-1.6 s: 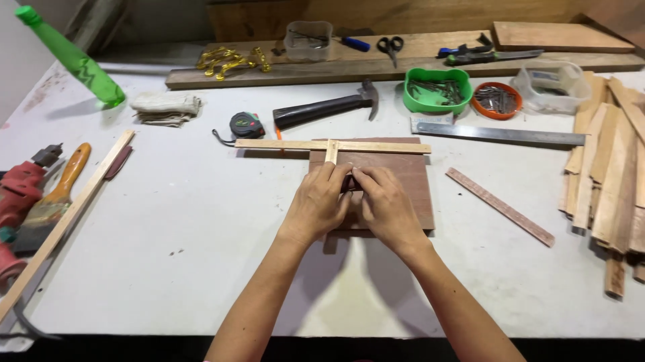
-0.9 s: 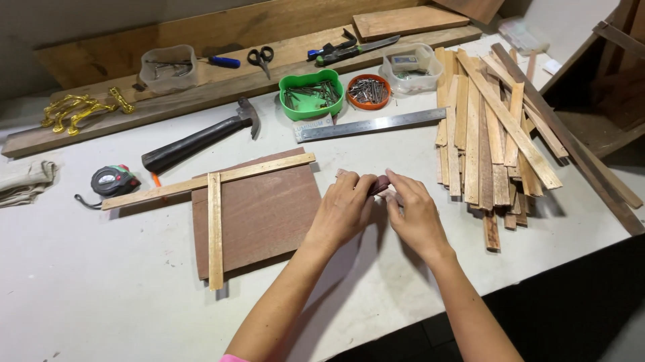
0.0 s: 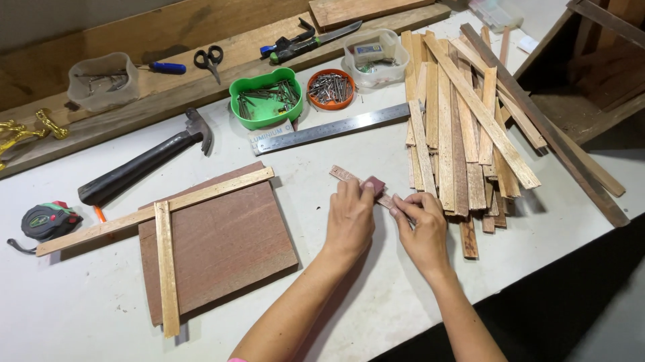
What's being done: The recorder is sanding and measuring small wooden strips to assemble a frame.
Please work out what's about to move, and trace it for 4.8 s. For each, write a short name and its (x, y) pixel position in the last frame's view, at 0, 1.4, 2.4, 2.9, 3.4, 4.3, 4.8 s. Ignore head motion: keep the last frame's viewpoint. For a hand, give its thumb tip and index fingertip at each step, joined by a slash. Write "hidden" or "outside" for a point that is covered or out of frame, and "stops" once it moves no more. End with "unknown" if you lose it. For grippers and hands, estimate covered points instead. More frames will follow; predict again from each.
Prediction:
folded maroon sandpaper: (373, 187) (387, 181) (340, 160) (380, 172) (367, 160) (373, 166) (383, 173)
short thin wooden strip: (381, 198) (377, 187) (368, 182) (375, 176) (376, 178) (374, 174) (370, 176)
left hand: (360, 204)/(367, 188) (384, 202)/(384, 195) (334, 178)/(339, 170) (368, 193)/(374, 182) (353, 176)/(358, 167) (365, 186)/(369, 176) (372, 185)/(374, 178)
right hand: (393, 211)/(395, 198) (398, 200)/(395, 187) (391, 194)/(393, 193) (393, 188)/(390, 180) (394, 187)/(384, 174) (392, 186)/(386, 175) (389, 190)/(392, 181)

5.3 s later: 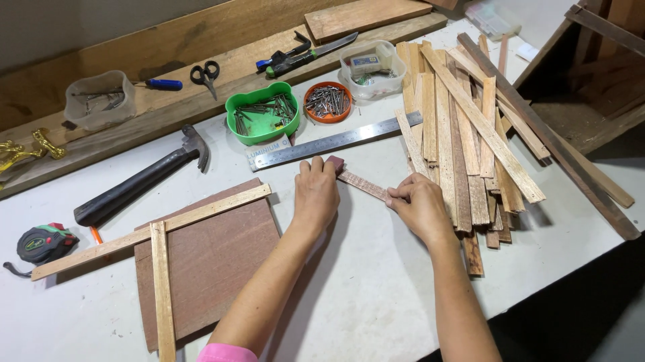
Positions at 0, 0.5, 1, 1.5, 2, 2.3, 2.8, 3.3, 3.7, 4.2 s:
folded maroon sandpaper: (334, 165) (354, 171) (382, 185) (339, 164) (337, 165) (367, 178) (331, 162) (343, 169) (363, 182) (325, 171)
left hand: (325, 183)/(329, 173) (347, 191)/(351, 182) (370, 204)/(376, 194) (336, 174)/(334, 169) (328, 181)/(333, 176) (356, 195)/(362, 182) (322, 181)/(328, 169) (336, 188)/(339, 180) (357, 196)/(355, 188) (319, 188)/(324, 174)
right hand: (386, 202)/(389, 194) (387, 202)/(390, 194) (388, 202)/(392, 194) (386, 205)/(389, 196) (386, 202)/(388, 196) (387, 201)/(387, 195) (385, 202)/(386, 195) (383, 203)/(385, 197) (378, 216)/(375, 205) (383, 218)/(376, 201)

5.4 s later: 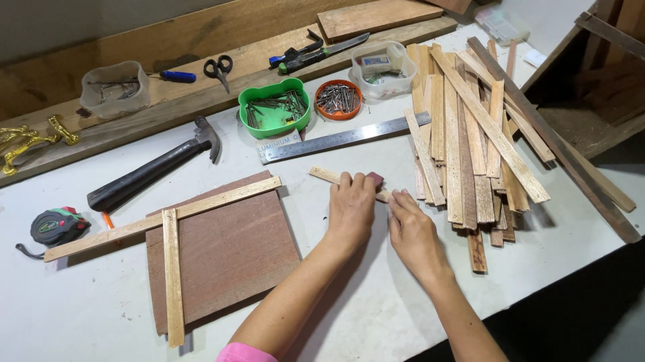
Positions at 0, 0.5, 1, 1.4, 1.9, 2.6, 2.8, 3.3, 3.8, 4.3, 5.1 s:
folded maroon sandpaper: (373, 181) (384, 189) (330, 167) (381, 188) (346, 173) (329, 168) (336, 169) (370, 193) (369, 202) (339, 209) (355, 187)
short thin wooden strip: (363, 188) (361, 189) (364, 189) (361, 187) (364, 190) (362, 189) (367, 190) (363, 190) (367, 196) (356, 211) (358, 212)
left hand: (363, 202)/(369, 190) (372, 205)/(379, 194) (320, 183)/(326, 171) (371, 209)/(376, 198) (334, 187)/(342, 177) (319, 188)/(325, 176) (331, 180)/(331, 177) (350, 189)/(352, 182) (337, 202)/(339, 195) (345, 238)/(344, 229) (344, 249)/(345, 244)
right hand: (394, 215)/(392, 197) (393, 216)/(391, 199) (393, 216)/(392, 199) (395, 217)/(391, 198) (394, 217)/(392, 199) (392, 217)/(391, 198) (389, 215)/(392, 199) (364, 208)/(376, 171) (373, 215)/(368, 182) (363, 231)/(345, 201) (383, 204)/(356, 185)

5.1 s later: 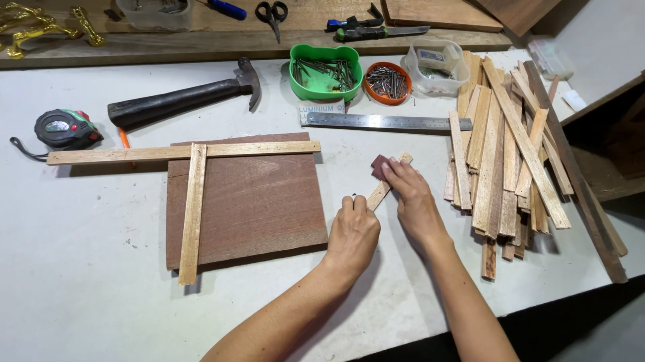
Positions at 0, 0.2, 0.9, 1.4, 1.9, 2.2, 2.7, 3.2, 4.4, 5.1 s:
folded maroon sandpaper: (381, 168) (387, 161) (387, 159) (365, 192) (388, 161) (367, 194) (388, 164) (386, 160) (386, 154) (379, 162)
short thin wooden strip: (380, 192) (379, 192) (380, 188) (378, 187) (378, 192) (379, 186) (380, 189) (380, 188) (368, 176) (371, 176)
left hand: (357, 225)/(359, 221) (358, 222)/(358, 219) (357, 220)/(358, 219) (358, 221)/(359, 213) (354, 223)/(358, 220) (355, 223)/(359, 218) (355, 222)/(357, 220) (353, 223)/(355, 219) (344, 200)/(347, 196) (339, 204)/(346, 196)
right hand: (403, 190)/(383, 166) (403, 182)/(390, 158) (408, 179)/(390, 158) (386, 216)/(372, 190) (406, 182)/(391, 161) (389, 214)/(374, 190) (406, 188)/(390, 164) (409, 182)/(392, 157) (408, 173)/(389, 152) (398, 182)/(382, 162)

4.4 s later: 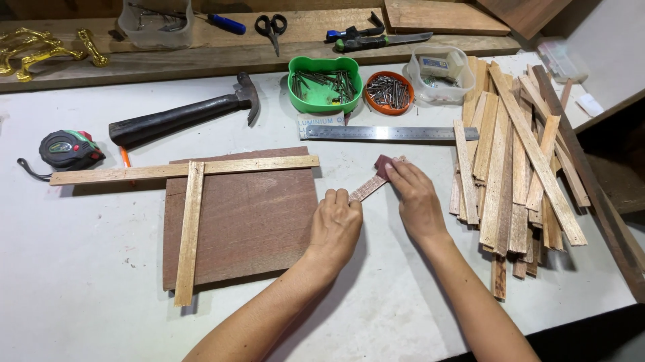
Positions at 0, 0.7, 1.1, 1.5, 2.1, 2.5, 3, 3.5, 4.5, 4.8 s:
folded maroon sandpaper: (384, 167) (377, 176) (368, 185) (383, 179) (362, 197) (410, 169) (376, 185) (376, 184) (369, 186) (407, 163)
left hand: (341, 214)/(344, 209) (336, 218)/(343, 210) (340, 213)/(347, 206) (336, 214)/(344, 209) (337, 215)/(345, 208) (333, 211)/(342, 207) (334, 210)/(342, 206) (341, 199)/(346, 204) (341, 199)/(347, 201) (332, 194)/(346, 195)
right hand: (407, 187)/(387, 165) (396, 195)/(380, 175) (391, 206)/(374, 183) (405, 202)/(387, 179) (383, 221)/(366, 194) (427, 190)/(412, 170) (397, 206)/(378, 184) (397, 208)/(381, 184) (392, 209)/(372, 185) (426, 180)/(411, 162)

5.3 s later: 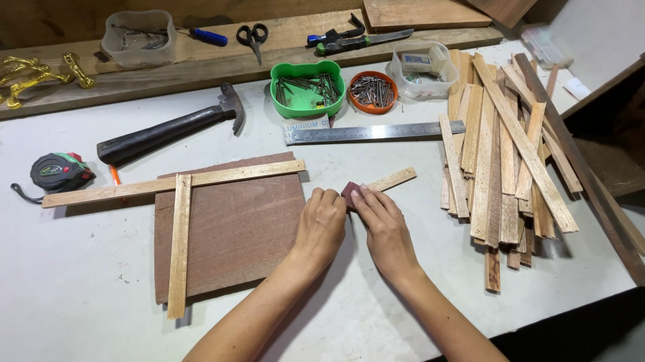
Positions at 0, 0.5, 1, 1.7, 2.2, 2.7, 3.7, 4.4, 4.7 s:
folded maroon sandpaper: (352, 194) (398, 168) (351, 194) (350, 195) (381, 173) (377, 169) (383, 164) (386, 167) (349, 196)
right hand: (369, 216)/(356, 192) (418, 185)/(401, 167) (374, 215)/(353, 192) (371, 214)/(352, 192) (403, 193)/(386, 173) (399, 189)/(380, 171) (404, 185)/(387, 164) (408, 190)/(390, 166) (373, 217)/(353, 193)

